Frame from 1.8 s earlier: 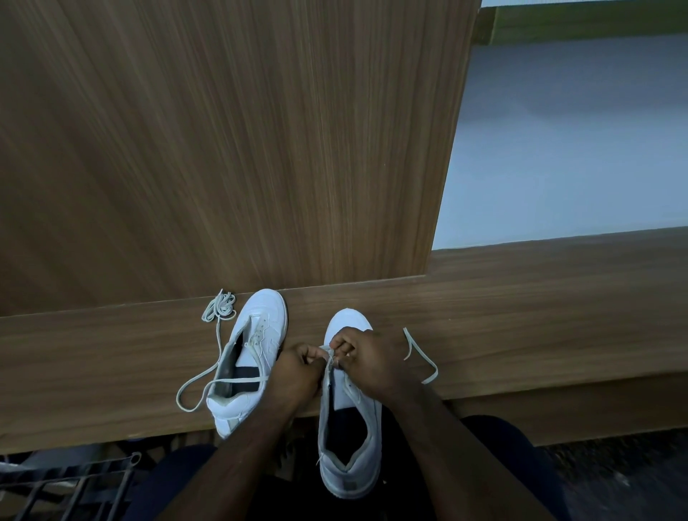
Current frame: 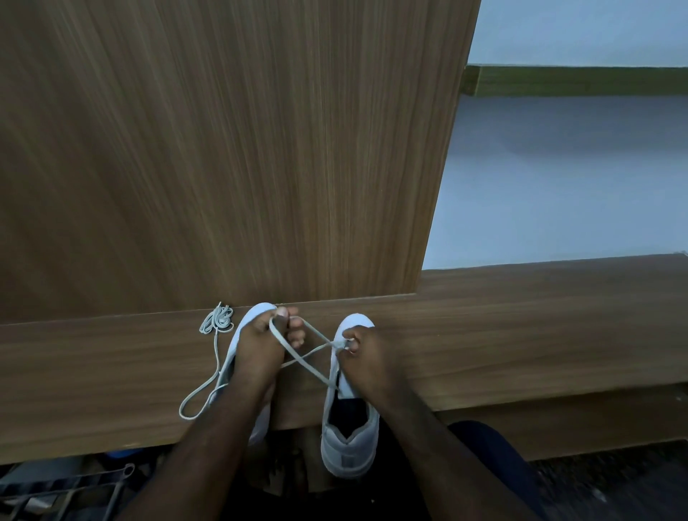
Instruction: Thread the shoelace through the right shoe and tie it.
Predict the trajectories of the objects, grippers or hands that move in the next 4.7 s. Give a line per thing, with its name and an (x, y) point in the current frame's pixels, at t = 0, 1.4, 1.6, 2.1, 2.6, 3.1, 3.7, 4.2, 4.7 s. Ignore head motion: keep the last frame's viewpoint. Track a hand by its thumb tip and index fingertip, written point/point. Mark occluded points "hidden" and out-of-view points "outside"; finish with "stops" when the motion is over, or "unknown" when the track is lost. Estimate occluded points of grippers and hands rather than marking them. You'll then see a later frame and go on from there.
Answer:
long white shoelace: (304, 357) (285, 362) (285, 362) (285, 364) (279, 342) (304, 346) (294, 320) (324, 298) (322, 327)
left hand: (287, 312)/(298, 315) (211, 301)/(217, 309) (221, 326)/(227, 330) (205, 388)/(207, 401) (249, 321)/(251, 312) (284, 323)/(292, 321) (270, 322)/(279, 320) (270, 301)/(275, 309) (285, 256)/(297, 266)
right hand: (340, 348)/(340, 333) (345, 366)/(355, 377) (347, 368)/(356, 377) (346, 361)/(349, 363) (294, 335)/(294, 340) (297, 339)/(285, 334) (308, 283)/(304, 265) (302, 199)/(299, 185) (307, 284)/(302, 274)

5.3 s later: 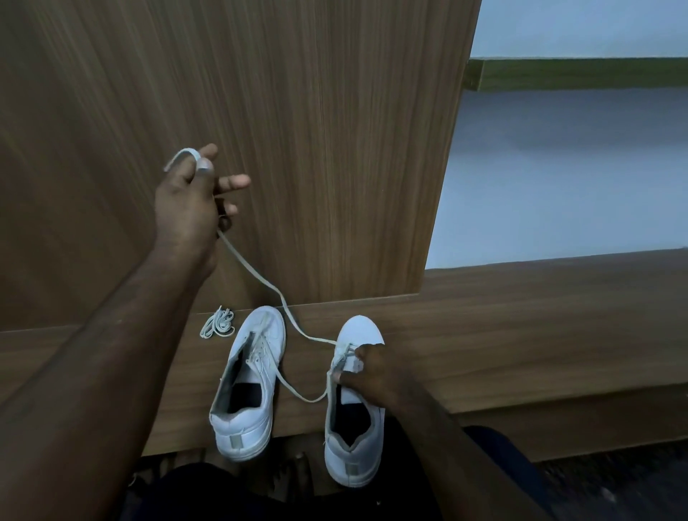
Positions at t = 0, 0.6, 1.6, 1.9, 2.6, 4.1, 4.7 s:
long white shoelace: (290, 319) (329, 357) (349, 358) (348, 357) (350, 357) (392, 316) (352, 326)
left hand: (204, 160)/(220, 152) (317, 331)/(331, 331) (337, 361)/(334, 369) (336, 357)/(331, 364) (336, 359)/(336, 368) (354, 351)/(351, 338) (348, 280)/(356, 276)
right hand: (335, 373)/(351, 370) (364, 365)/(353, 353) (363, 365)/(355, 355) (362, 366)/(354, 356) (363, 367)/(354, 356) (493, 205)/(493, 197) (352, 330)/(346, 335)

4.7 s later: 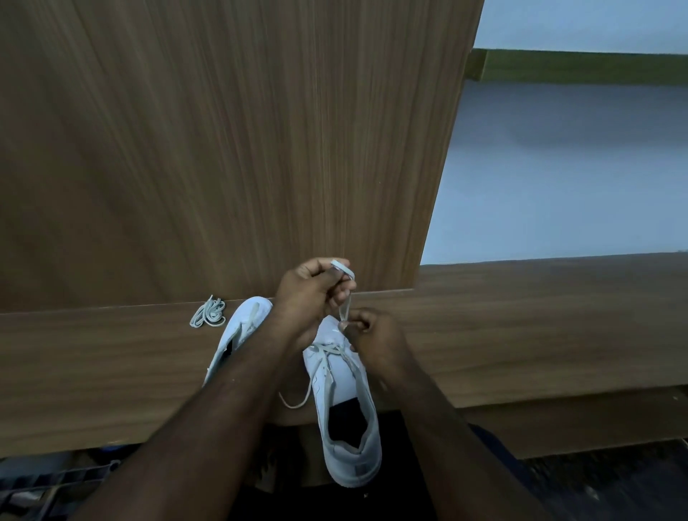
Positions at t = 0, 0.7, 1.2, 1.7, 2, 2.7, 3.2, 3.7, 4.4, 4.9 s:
long white shoelace: (343, 319) (362, 344) (370, 369) (321, 360) (319, 362) (317, 362) (313, 360) (315, 352) (302, 327) (329, 356)
left hand: (340, 272)/(348, 268) (342, 373)/(322, 364) (308, 374)/(310, 389) (304, 381)/(319, 379) (307, 379)/(321, 377) (304, 360)/(310, 375) (312, 349)/(316, 341) (302, 293)/(308, 305) (290, 341)/(300, 333) (305, 377)/(309, 382)
right hand: (342, 324)/(337, 328) (376, 323)/(376, 315) (368, 306)/(358, 297) (329, 360)/(319, 352) (328, 362)/(316, 354) (328, 360)/(320, 347) (315, 316)/(309, 318) (337, 311)/(337, 308) (328, 308)/(321, 307) (349, 321)/(330, 318)

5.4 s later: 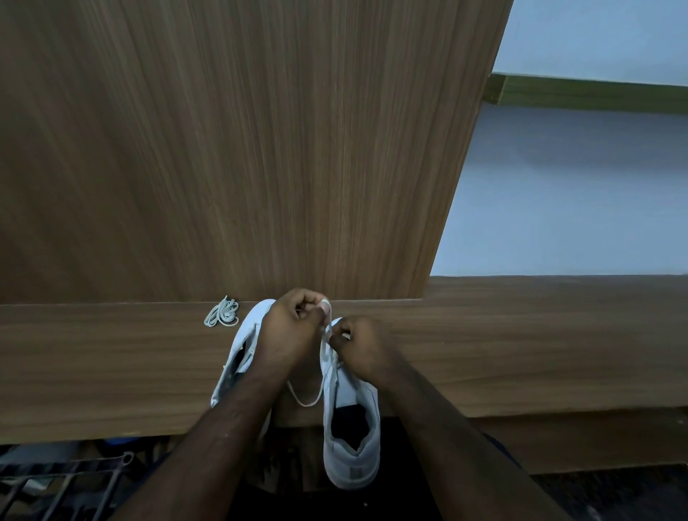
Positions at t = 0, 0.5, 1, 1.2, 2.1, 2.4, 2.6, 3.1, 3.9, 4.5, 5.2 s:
white sneaker: (350, 404) (338, 390) (346, 388) (345, 387) (354, 396) (360, 397) stops
long white shoelace: (325, 344) (340, 345) (349, 347) (349, 348) (310, 328) (339, 350) (314, 344) (311, 337) (328, 372) (328, 369) (328, 377)
left hand: (322, 306)/(326, 306) (309, 370)/(301, 365) (310, 370)/(311, 380) (309, 352)/(307, 358) (225, 230)/(239, 209) (233, 242)/(247, 220) (241, 248)/(257, 223) (271, 227)/(296, 214) (316, 327)/(335, 337) (288, 309)/(306, 299) (345, 338)/(348, 342)
right hand: (332, 335)/(329, 346) (345, 320)/(342, 324) (379, 335)/(374, 341) (382, 340)/(376, 346) (346, 385)/(348, 360) (382, 293)/(365, 282) (354, 282)/(334, 269) (319, 305)/(307, 296) (354, 294)/(350, 273) (380, 301)/(372, 301) (361, 386)/(374, 386)

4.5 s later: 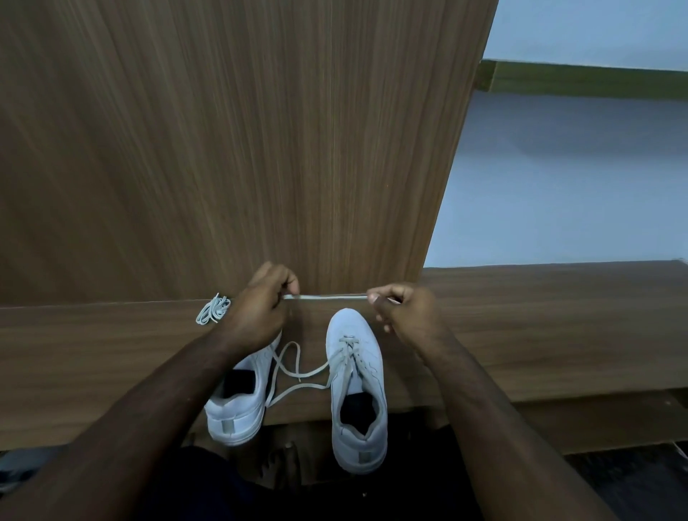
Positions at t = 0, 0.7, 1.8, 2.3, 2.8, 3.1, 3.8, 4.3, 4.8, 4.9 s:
long white shoelace: (323, 364) (323, 372) (364, 352) (358, 348) (377, 350) (367, 354) (383, 331) (384, 380) (343, 361) (342, 361)
left hand: (281, 305)/(299, 294) (339, 332)/(342, 336) (349, 349)/(348, 358) (364, 354)/(347, 348) (350, 362)/(337, 360) (347, 363)/(337, 360) (347, 363)/(334, 362) (332, 365)/(331, 378) (327, 371)/(335, 379) (328, 370)/(335, 378)
right hand: (373, 295)/(366, 295) (357, 379)/(369, 380) (367, 363)/(361, 360) (377, 351)/(368, 354) (429, 282)/(418, 282) (391, 366)/(400, 379) (452, 203)/(439, 234) (382, 324)/(379, 325) (356, 362)/(348, 366) (355, 363)/(346, 365)

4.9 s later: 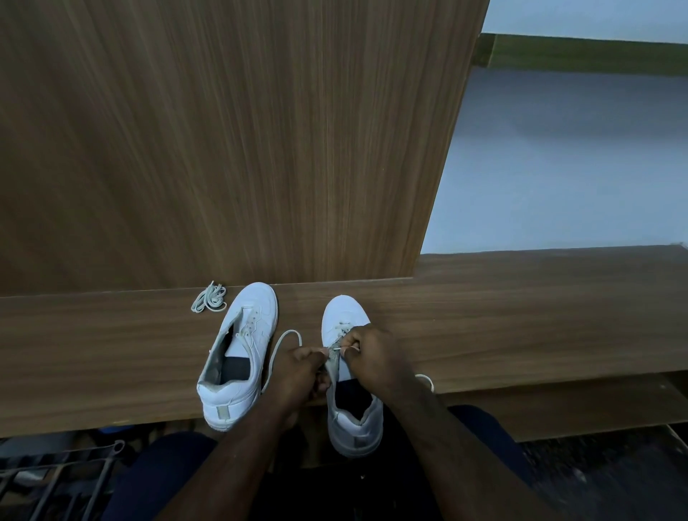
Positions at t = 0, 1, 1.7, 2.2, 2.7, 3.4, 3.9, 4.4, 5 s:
long white shoelace: (338, 347) (319, 362) (329, 318) (320, 314) (355, 309) (310, 239) (315, 336) (326, 307) (326, 307)
left hand: (323, 356)/(330, 364) (319, 309)/(323, 321) (317, 297)/(322, 305) (302, 287)/(313, 284) (301, 360)/(305, 358) (294, 150)/(297, 145) (345, 236)/(355, 232) (354, 335)/(363, 334) (350, 337)/(357, 342)
right hand: (350, 349)/(341, 351) (329, 339)/(329, 327) (360, 241)/(368, 260) (341, 261)/(339, 271) (370, 244)/(362, 237) (278, 277)/(270, 267) (354, 352)/(358, 340) (369, 352)/(364, 353) (371, 351)/(364, 351)

